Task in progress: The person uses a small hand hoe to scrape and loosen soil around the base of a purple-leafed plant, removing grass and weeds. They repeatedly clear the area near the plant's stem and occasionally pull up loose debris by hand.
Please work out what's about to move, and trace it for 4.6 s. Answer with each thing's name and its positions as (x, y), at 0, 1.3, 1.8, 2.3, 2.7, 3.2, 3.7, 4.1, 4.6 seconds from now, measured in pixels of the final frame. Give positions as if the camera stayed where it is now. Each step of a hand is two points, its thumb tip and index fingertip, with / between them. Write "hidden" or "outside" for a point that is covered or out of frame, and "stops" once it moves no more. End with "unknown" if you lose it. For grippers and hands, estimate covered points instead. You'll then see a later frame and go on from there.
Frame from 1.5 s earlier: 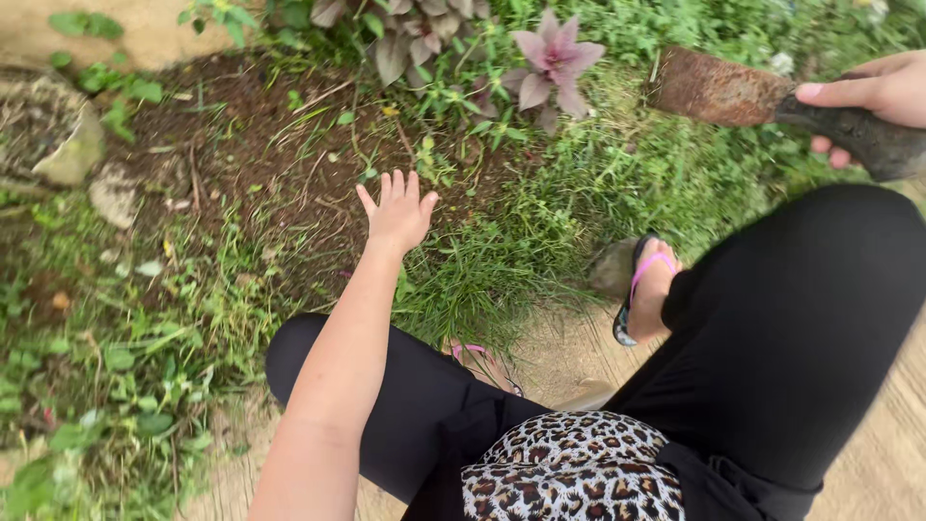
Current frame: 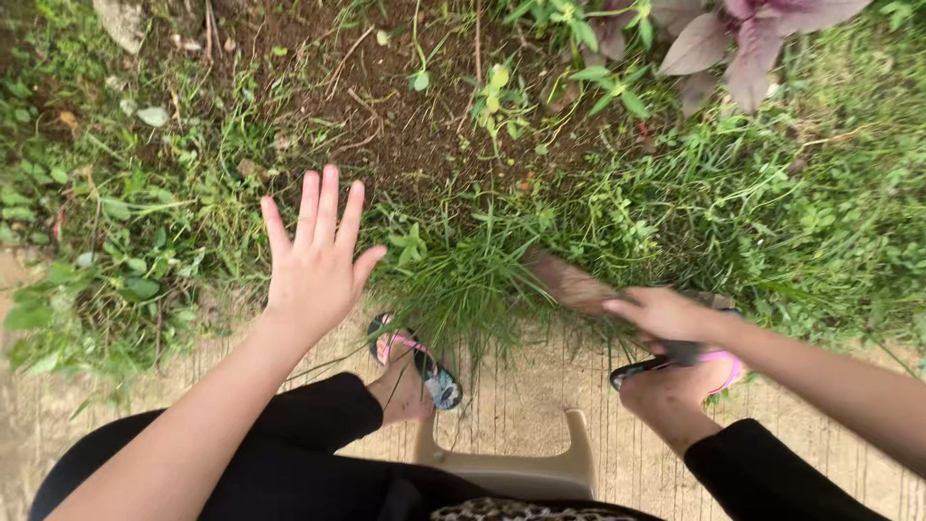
rusty hand hoe blade with black handle: (600, 298) (544, 286) (597, 283) (603, 258) (585, 248) (597, 245) (603, 238) (623, 220) (573, 250)
left hand: (382, 251)/(356, 186) (400, 226)/(375, 174) (406, 232)/(381, 182) (430, 218)/(409, 163) (420, 224)/(395, 170) (428, 217)/(405, 161) (424, 222)/(402, 167) (417, 226)/(391, 173) (429, 216)/(405, 160)
right hand: (604, 304)/(619, 317) (547, 289)/(550, 304) (598, 289)/(614, 300) (605, 274)/(632, 272) (581, 259)/(603, 262) (601, 260)/(616, 259) (608, 252)/(634, 249) (630, 233)/(650, 225) (578, 262)/(596, 274)

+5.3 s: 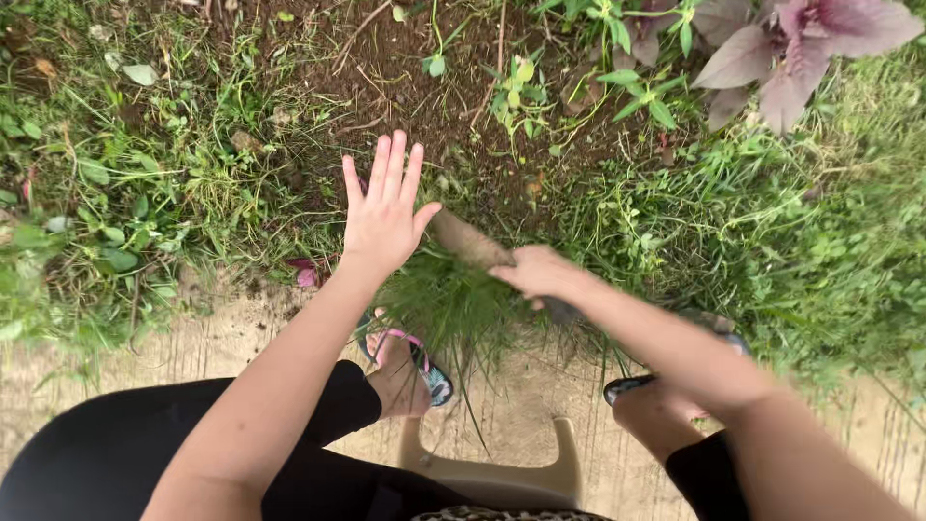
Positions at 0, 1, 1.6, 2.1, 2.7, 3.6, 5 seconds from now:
rusty hand hoe blade with black handle: (495, 259) (637, 263) (539, 304) (535, 284) (534, 301) (551, 267) (472, 265)
left hand: (436, 207)/(412, 150) (410, 211)/(383, 155) (414, 199)/(388, 143) (426, 188)/(400, 127) (406, 199)/(371, 141) (416, 191)/(387, 131) (432, 174)/(402, 112)
right hand: (502, 276)/(521, 267) (647, 275)/(669, 278) (539, 307)/(559, 338) (537, 287)/(552, 309) (530, 300)/(555, 331) (566, 277)/(585, 283) (470, 258)/(475, 283)

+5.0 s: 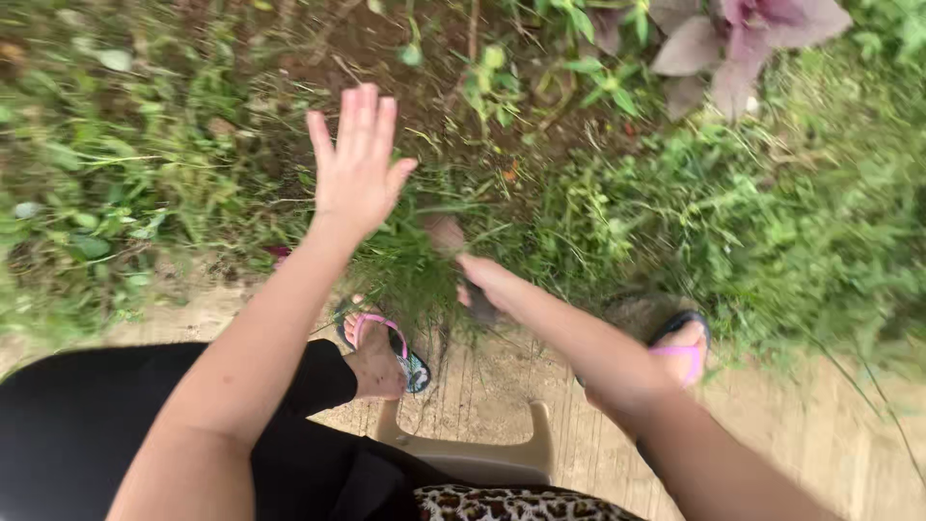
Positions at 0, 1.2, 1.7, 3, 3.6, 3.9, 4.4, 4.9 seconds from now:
rusty hand hoe blade with black handle: (457, 255) (464, 230) (518, 285) (541, 251) (466, 257) (566, 247) (493, 242) (484, 219)
left hand: (413, 160)/(383, 99) (401, 139)/(360, 78) (398, 157)/(362, 96) (391, 157)/(353, 100) (430, 128)/(386, 63) (417, 163)/(380, 91) (378, 178)/(341, 117) (350, 175)/(309, 119)
right hand: (455, 248)/(460, 273) (470, 236)/(495, 254) (519, 284)/(539, 321) (543, 252)/(574, 278) (469, 250)/(464, 263) (563, 252)/(597, 270) (495, 242)/(513, 274) (477, 254)/(491, 252)

